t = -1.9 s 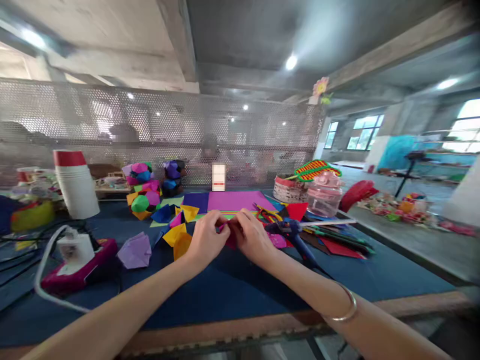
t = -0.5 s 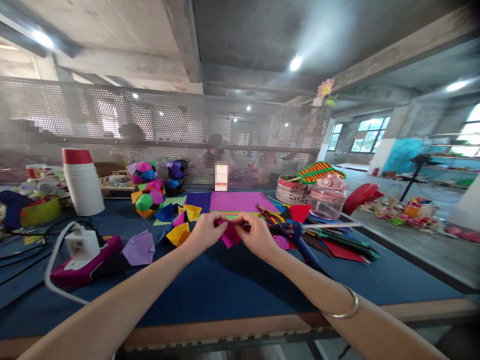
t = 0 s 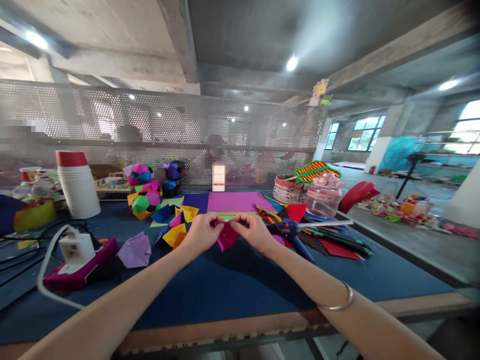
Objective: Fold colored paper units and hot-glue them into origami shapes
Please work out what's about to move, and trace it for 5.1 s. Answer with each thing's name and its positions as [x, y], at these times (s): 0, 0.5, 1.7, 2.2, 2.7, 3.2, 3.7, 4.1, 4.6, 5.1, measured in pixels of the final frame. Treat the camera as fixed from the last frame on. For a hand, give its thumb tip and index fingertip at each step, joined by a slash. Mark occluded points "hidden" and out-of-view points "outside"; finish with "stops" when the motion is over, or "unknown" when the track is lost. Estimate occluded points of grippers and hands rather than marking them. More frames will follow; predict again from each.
magenta folded paper unit: [227, 236] [227, 239] [224, 232] [223, 223] [224, 236] [227, 237] [225, 237] [224, 240] stops
left hand: [222, 225]/[225, 225] [222, 227]/[227, 228] [218, 220]/[219, 222] [215, 222]/[217, 216] [222, 225]/[224, 224] [225, 228]/[227, 226] [226, 228]/[227, 228] [227, 231]/[228, 230] [222, 232]/[227, 233] [221, 232]/[226, 234]
right hand: [230, 224]/[230, 230] [231, 226]/[232, 234] [229, 222]/[226, 222] [231, 227]/[231, 221] [228, 228]/[228, 222] [231, 222]/[230, 226] [231, 226]/[228, 225] [231, 230]/[229, 233] [227, 231]/[229, 232] [229, 233]/[231, 241]

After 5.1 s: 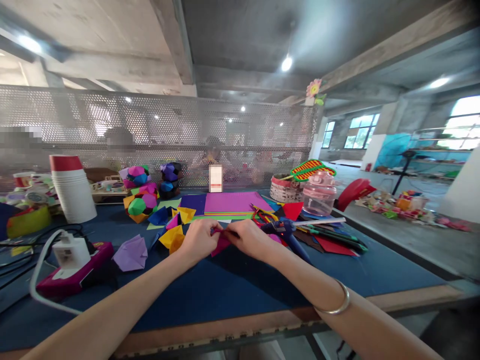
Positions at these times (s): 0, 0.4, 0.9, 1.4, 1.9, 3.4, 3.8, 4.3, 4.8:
magenta folded paper unit: [221, 242] [221, 244] [221, 242] [226, 240] [222, 238] [216, 228] [213, 227] [211, 226] [206, 223]
dark blue hot glue gun: [285, 230] [285, 230] [285, 230] [285, 230] [285, 230] [283, 232] [283, 230] [248, 213] [241, 221]
left hand: [218, 233]/[223, 235] [218, 234]/[222, 234] [218, 233]/[223, 233] [221, 234]/[225, 230] [219, 234]/[222, 229] [219, 226]/[219, 222] [215, 224]/[216, 221] [214, 221]/[213, 223] [209, 219]/[210, 220]
right hand: [226, 233]/[228, 241] [226, 232]/[228, 238] [228, 234]/[227, 238] [230, 231]/[228, 232] [228, 225]/[226, 228] [300, 253]/[299, 246] [274, 240]/[275, 235] [236, 220]/[240, 218] [233, 226]/[237, 225]

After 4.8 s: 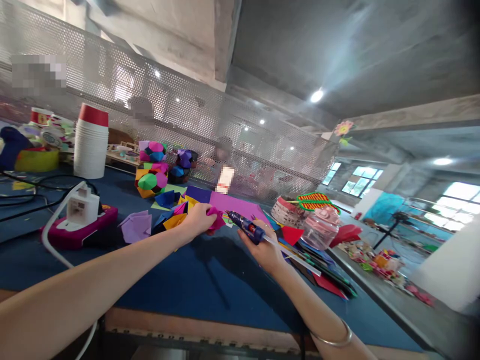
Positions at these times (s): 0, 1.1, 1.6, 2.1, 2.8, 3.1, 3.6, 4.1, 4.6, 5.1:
magenta folded paper unit: [215, 220] [216, 222] [216, 221] [216, 218] [218, 220] [217, 220] [221, 226] [222, 230] [222, 234] [220, 233]
dark blue hot glue gun: [251, 230] [246, 234] [246, 235] [246, 235] [286, 249] [289, 251] stops
left hand: [219, 217]/[218, 219] [217, 219]/[218, 222] [217, 218]/[218, 221] [218, 216]/[217, 219] [221, 216]/[220, 218] [221, 217]/[221, 219] [223, 224]/[224, 226] [224, 229]/[226, 230] [224, 233]/[226, 236] [217, 232]/[221, 235]
right hand: [242, 232]/[245, 232] [238, 235]/[240, 232] [241, 235]/[243, 239] [241, 236]/[244, 240] [275, 252]/[276, 253] [285, 267]/[290, 259] [241, 223]/[241, 229] [232, 226]/[232, 228] [230, 234]/[233, 233] [225, 233]/[227, 232]

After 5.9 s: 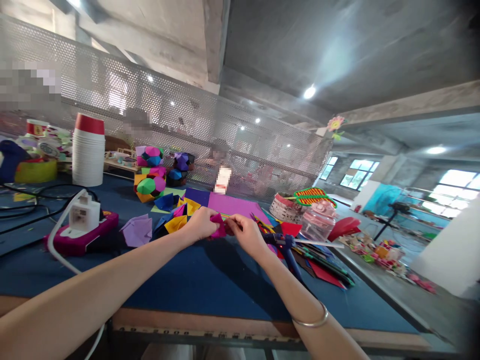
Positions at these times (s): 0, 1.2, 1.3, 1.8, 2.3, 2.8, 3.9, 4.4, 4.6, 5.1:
magenta folded paper unit: [218, 227] [218, 218] [218, 219] [225, 222] [223, 228] [228, 223] [225, 233] stops
left hand: [217, 227]/[219, 229] [217, 215]/[217, 218] [215, 216]/[217, 217] [224, 223]/[224, 215] [222, 221]/[223, 222] [231, 218]/[229, 218] [218, 225]/[224, 229] [216, 226]/[221, 229] stops
right hand: [227, 221]/[225, 225] [229, 215]/[225, 222] [227, 216]/[222, 228] [228, 222]/[227, 225] [228, 223]/[228, 218] [237, 218]/[235, 217] [228, 227]/[228, 226] stops

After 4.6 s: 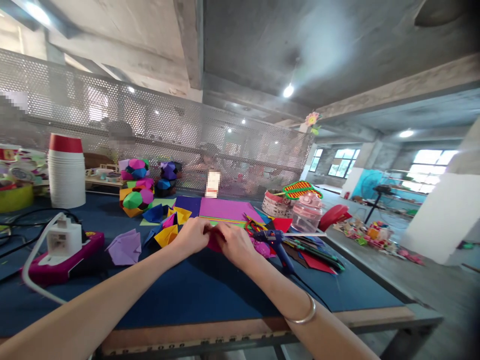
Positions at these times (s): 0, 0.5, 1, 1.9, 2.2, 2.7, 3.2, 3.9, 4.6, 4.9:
magenta folded paper unit: [215, 240] [215, 239] [213, 240] [213, 238] [213, 238] [215, 235] [216, 230] [213, 238] [213, 233] [214, 232]
right hand: [218, 233]/[214, 230] [219, 230]/[217, 231] [220, 238]/[216, 235] [220, 242]/[215, 236] [220, 236]/[216, 232] [219, 236]/[218, 212] [224, 230]/[222, 225] [218, 227]/[218, 228] [227, 219]/[222, 223] [275, 255]/[271, 251]

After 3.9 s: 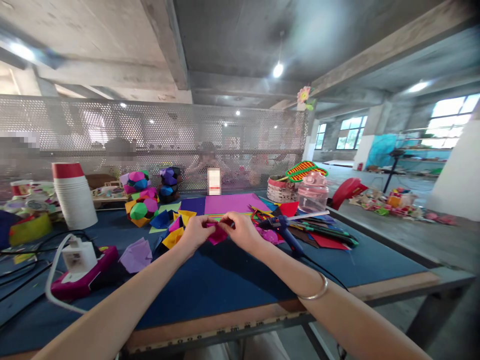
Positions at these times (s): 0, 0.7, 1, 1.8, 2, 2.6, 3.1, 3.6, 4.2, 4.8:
magenta folded paper unit: [217, 234] [217, 229] [217, 228] [217, 231] [212, 226] stops
dark blue hot glue gun: [279, 225] [279, 225] [280, 226] [280, 208] [247, 214] [244, 228] [244, 229] [245, 229] [245, 229] [278, 222]
left hand: [218, 230]/[219, 225] [222, 226]/[221, 225] [222, 226]/[221, 226] [221, 230]/[218, 230] [214, 226]/[213, 225] [213, 227]/[210, 230] [214, 228]/[213, 232] [214, 228]/[212, 231] stops
right hand: [220, 223]/[221, 224] [228, 214]/[223, 219] [279, 241]/[275, 238] [266, 215]/[263, 210] [238, 220]/[240, 218] [235, 232]/[243, 234] [235, 233]/[243, 233] [236, 232]/[244, 233] [237, 232]/[244, 233] [268, 228]/[270, 227]

